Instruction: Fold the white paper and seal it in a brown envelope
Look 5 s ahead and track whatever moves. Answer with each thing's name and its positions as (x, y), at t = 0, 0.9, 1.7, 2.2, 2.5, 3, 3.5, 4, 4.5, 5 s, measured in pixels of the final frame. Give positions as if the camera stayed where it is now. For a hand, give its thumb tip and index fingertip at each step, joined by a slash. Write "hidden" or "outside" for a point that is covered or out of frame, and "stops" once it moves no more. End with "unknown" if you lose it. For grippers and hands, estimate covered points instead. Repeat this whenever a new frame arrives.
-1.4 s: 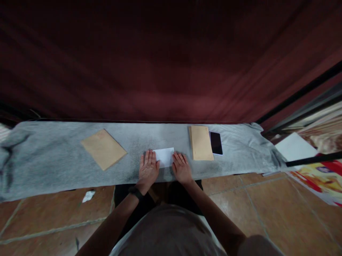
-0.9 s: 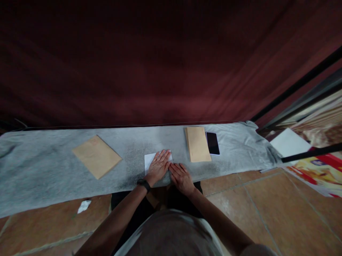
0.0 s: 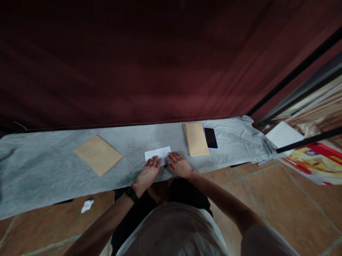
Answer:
left hand: (154, 169)/(161, 160) (154, 156)/(151, 155) (167, 162)/(167, 154) (169, 163)/(170, 153) (169, 164)/(171, 153) (165, 164)/(163, 153) (160, 164)/(156, 152) (157, 163)/(152, 151) (152, 165)/(161, 158) (165, 165)/(166, 156)
right hand: (170, 165)/(167, 158) (174, 153)/(173, 158) (173, 166)/(171, 157) (173, 163)/(171, 155) (171, 163)/(169, 154) (170, 160)/(170, 151) (174, 162)/(173, 153) (171, 151)/(167, 149) (175, 158)/(168, 159) (170, 161)/(166, 157)

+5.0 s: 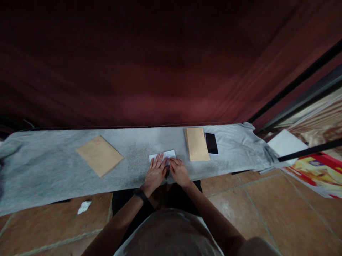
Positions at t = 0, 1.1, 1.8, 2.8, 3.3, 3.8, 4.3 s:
left hand: (164, 168)/(166, 159) (161, 172)/(165, 161) (173, 166)/(177, 158) (172, 179)/(175, 171) (170, 179)/(174, 170) (157, 179)/(157, 166) (153, 172)/(157, 167)
right hand: (170, 165)/(166, 161) (170, 160)/(168, 154) (174, 179)/(172, 169) (174, 164)/(173, 158) (172, 175)/(172, 164) (174, 176)/(172, 167) (171, 172)/(170, 163)

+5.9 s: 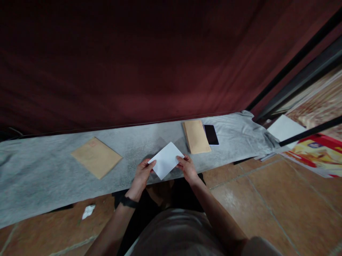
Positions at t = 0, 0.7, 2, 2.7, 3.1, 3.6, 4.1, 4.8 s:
folded white paper: (166, 160) (165, 159) (165, 159) (165, 159) (165, 159) (163, 154) (159, 157) (164, 158)
left hand: (157, 161)/(155, 163) (167, 165)/(166, 155) (165, 163)/(163, 152) (160, 167)/(156, 157) unknown
right hand: (178, 157)/(179, 157) (178, 158)/(177, 158) (170, 162)/(173, 151) (169, 164)/(172, 152) (169, 164)/(172, 153) (168, 155)/(165, 149) (172, 158)/(170, 158) (175, 154)/(175, 146)

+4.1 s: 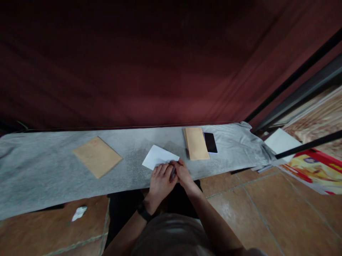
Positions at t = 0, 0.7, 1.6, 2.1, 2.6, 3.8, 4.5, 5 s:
folded white paper: (160, 161) (164, 162) (165, 162) (165, 161) (165, 161) (167, 163) stops
left hand: (173, 173)/(172, 169) (169, 165)/(169, 156) (156, 162)/(152, 154) (155, 161)/(155, 161) unknown
right hand: (172, 162)/(170, 162) (175, 159)/(175, 151) (170, 166)/(174, 155) (170, 166)/(173, 155) (169, 173)/(172, 158) (176, 163)/(175, 165) stops

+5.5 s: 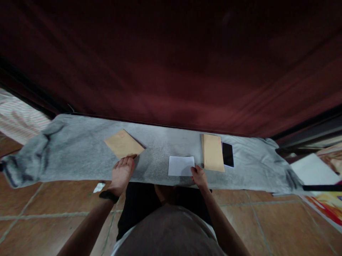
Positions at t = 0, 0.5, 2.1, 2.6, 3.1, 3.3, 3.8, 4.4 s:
folded white paper: (181, 166) (185, 164) (185, 164) (185, 164) (185, 164) (185, 164) (182, 166) (193, 158)
brown envelope: (125, 145) (159, 156) (167, 167) (169, 172) (168, 169) (160, 163) (148, 167) (149, 166)
left hand: (136, 162)/(137, 160) (174, 172)/(177, 169) (178, 178)/(183, 161) (177, 182)/(187, 171) (169, 176)/(178, 162) (162, 170)/(169, 153) (151, 174)/(157, 154) (153, 174)/(157, 154)
right hand: (192, 168)/(190, 171) (182, 164)/(178, 163) unknown

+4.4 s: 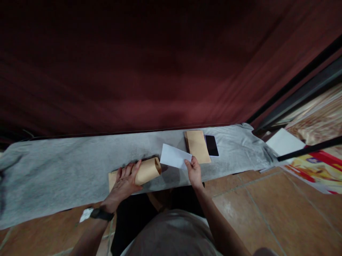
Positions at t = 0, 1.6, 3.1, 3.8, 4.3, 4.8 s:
brown envelope: (135, 176) (155, 171) (160, 158) (159, 161) (164, 156) (163, 157)
left hand: (140, 183)/(140, 162) (160, 181)/(159, 158) (158, 170)/(155, 168) (166, 174)/(162, 174) (166, 174)/(162, 167) (157, 173)/(157, 165)

